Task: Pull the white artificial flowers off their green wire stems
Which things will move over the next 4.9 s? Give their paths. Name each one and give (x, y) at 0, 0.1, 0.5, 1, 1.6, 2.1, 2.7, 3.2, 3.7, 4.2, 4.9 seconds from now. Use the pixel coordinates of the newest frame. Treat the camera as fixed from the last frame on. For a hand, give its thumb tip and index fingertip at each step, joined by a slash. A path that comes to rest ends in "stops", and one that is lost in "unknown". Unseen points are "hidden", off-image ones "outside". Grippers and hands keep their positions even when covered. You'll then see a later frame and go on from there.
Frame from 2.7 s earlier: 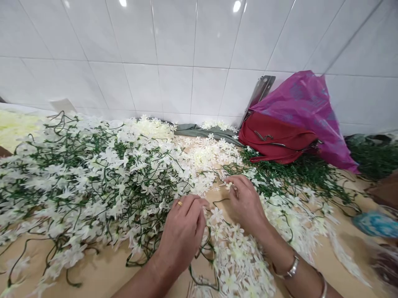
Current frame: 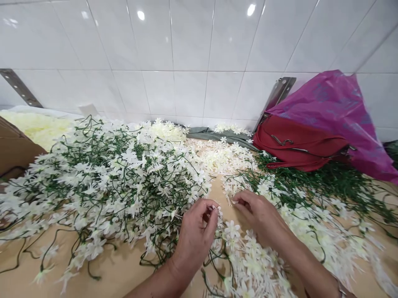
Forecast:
small white artificial flower: (218, 210) (218, 211) (215, 206) (216, 207) (215, 205) (213, 202) (222, 208) (221, 210) (246, 187) stops
heap of loose white flowers: (252, 265) (252, 265) (252, 265) (252, 265) (252, 265) (252, 265) (252, 265) (252, 265) (252, 265) (252, 265) (264, 276)
left hand: (215, 210)/(219, 214) (216, 211)/(219, 213) (212, 204)/(215, 207) (213, 205)/(216, 209) (214, 205)/(214, 203) (212, 203)/(212, 199) (219, 213)/(223, 206) (221, 215)/(229, 208) (237, 238)/(251, 236) (244, 245)/(245, 231) outside
right hand: (238, 204)/(234, 206) (238, 202)/(233, 201) (236, 194)/(233, 195) (238, 191)/(237, 195) (244, 192)/(239, 184) (243, 198)/(242, 202) (224, 213)/(228, 207) (223, 208)/(222, 206) (245, 187)/(248, 189) (244, 188)/(248, 192) (247, 186)/(251, 190)

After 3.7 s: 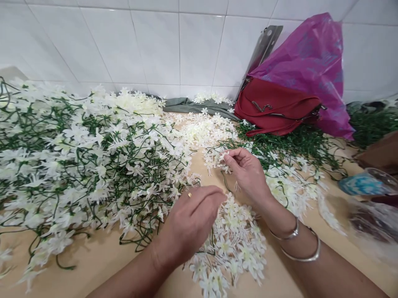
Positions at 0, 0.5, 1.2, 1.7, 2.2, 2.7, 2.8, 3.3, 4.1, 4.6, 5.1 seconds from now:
small white artificial flower: (225, 156) (224, 158) (226, 156) (233, 152) (232, 152) (231, 152) (227, 152) (213, 175) (211, 174) (208, 175) (207, 175)
green wire stem: hidden hidden hidden hidden hidden (225, 142) (216, 151) (204, 174) stops
heap of loose white flowers: (230, 242) (230, 242) (238, 231) (223, 198) (219, 218) stops
left hand: (215, 204)/(227, 200) (223, 207)/(223, 196) outside/(262, 285) (252, 258)/(250, 234) (221, 175)/(221, 179) (214, 149)/(217, 145) (208, 159)/(210, 161) (199, 175)/(201, 179) (201, 177)/(203, 180) (202, 178)/(203, 183) (202, 178)/(203, 184)
right hand: (224, 156)/(227, 158) (223, 157)/(227, 160) (226, 155)/(230, 158) (231, 150)/(236, 153) (232, 151)/(236, 153) (231, 149)/(235, 151) (227, 153)/(229, 154) (214, 174)/(214, 176) (212, 174)/(213, 175) (207, 174)/(209, 177) (205, 175)/(208, 178)

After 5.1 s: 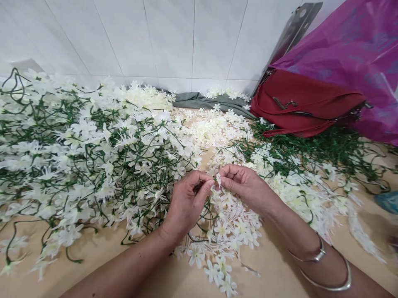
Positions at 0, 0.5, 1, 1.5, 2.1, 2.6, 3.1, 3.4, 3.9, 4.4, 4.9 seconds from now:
small white artificial flower: (218, 179) (217, 179) (220, 177) (217, 179) (220, 177) (218, 175) (222, 181) (222, 186) (217, 176) (213, 174) (213, 174)
green wire stem: (213, 178) (212, 179) (214, 178) (209, 187) (211, 190) (210, 191) (212, 196) (212, 199) (209, 197) stops
left hand: (212, 181)/(213, 188) (213, 182)/(214, 188) (213, 180)/(213, 186) (213, 181)/(213, 187) (210, 177)/(210, 176) (202, 177)/(215, 177) (217, 184)/(222, 185) (221, 189)/(224, 184) (212, 179)/(212, 185) (207, 174)/(210, 183) (209, 175)/(209, 184)
right hand: (217, 179)/(219, 182) (216, 180)/(217, 183) (222, 174)/(218, 171) (217, 177)/(219, 179) (232, 170)/(236, 172) (230, 186)/(233, 188) (224, 185)/(232, 185) (224, 185)/(229, 184) (232, 204)/(239, 211) (233, 187)/(236, 189) (227, 176)/(232, 172)

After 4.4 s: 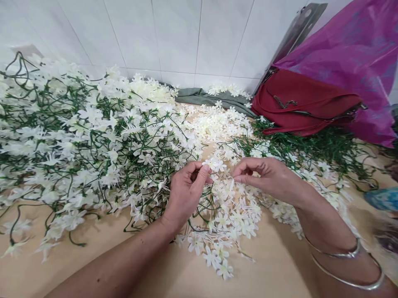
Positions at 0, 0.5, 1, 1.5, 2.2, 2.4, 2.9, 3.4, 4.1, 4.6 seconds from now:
small white artificial flower: (215, 166) (214, 166) (215, 167) (215, 167) (218, 167) (221, 164) (224, 165) (227, 162) (225, 170) (218, 169)
green wire stem: (209, 186) (208, 185) (209, 188) (209, 187) (210, 186) (209, 169) (216, 168) (221, 168) (217, 172) (214, 171)
left hand: (209, 165)/(211, 174) (211, 166)/(210, 175) (214, 170)/(214, 177) (213, 171)/(215, 175) (215, 173)/(219, 175) (209, 168)/(211, 155) (212, 168)/(214, 156) (219, 175)/(225, 171) (211, 174)/(216, 175) (208, 174)/(212, 175)
right hand: (233, 179)/(235, 181) (229, 167)/(233, 164) (222, 171)/(227, 175) (222, 170)/(228, 179) (224, 167)/(223, 170) (230, 165)/(228, 169) (223, 165)/(227, 167) (226, 163)/(232, 164) (224, 169)/(225, 169) (216, 170)/(220, 170)

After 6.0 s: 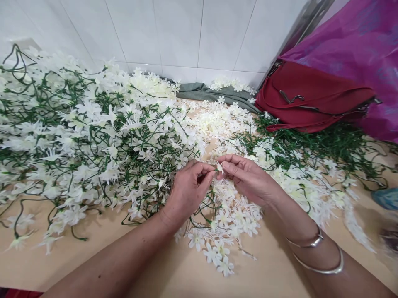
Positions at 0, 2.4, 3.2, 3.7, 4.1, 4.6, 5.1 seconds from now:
left hand: (212, 172)/(215, 174) (106, 103)/(82, 97) (224, 161)/(224, 165) (218, 165)/(222, 165) (215, 161)/(216, 160) (217, 161)/(220, 162) (223, 165)/(227, 164)
right hand: (222, 164)/(218, 161) (234, 163)/(236, 164) (248, 167)/(244, 172) (265, 172)/(254, 174) (255, 163)/(249, 164) (241, 164)/(243, 166) (232, 168)/(232, 169)

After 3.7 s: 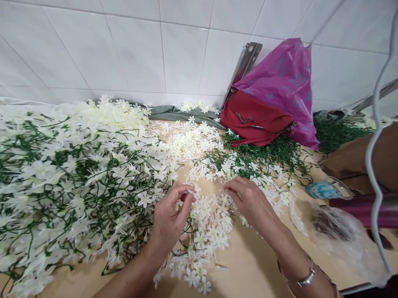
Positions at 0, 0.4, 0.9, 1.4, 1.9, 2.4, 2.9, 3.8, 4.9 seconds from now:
small white artificial flower: (195, 192) (192, 189) (192, 189) (196, 191) (197, 190) (196, 190) (193, 188) (202, 196) (232, 187)
left hand: (189, 195)/(193, 193) (187, 190)/(189, 186) (189, 190)/(192, 189) (194, 194)/(198, 191) (195, 195)/(195, 195) (196, 196)/(197, 198) (193, 189)/(193, 193) (199, 199)/(202, 198) (216, 157)/(226, 153)
right hand: (231, 189)/(223, 192) (221, 184)/(217, 186) (207, 192)/(210, 192) (201, 194)/(201, 196) (202, 196)/(197, 198) (201, 197)/(197, 202) (204, 199)/(203, 202) (204, 197)/(201, 191) (231, 187)/(234, 190)

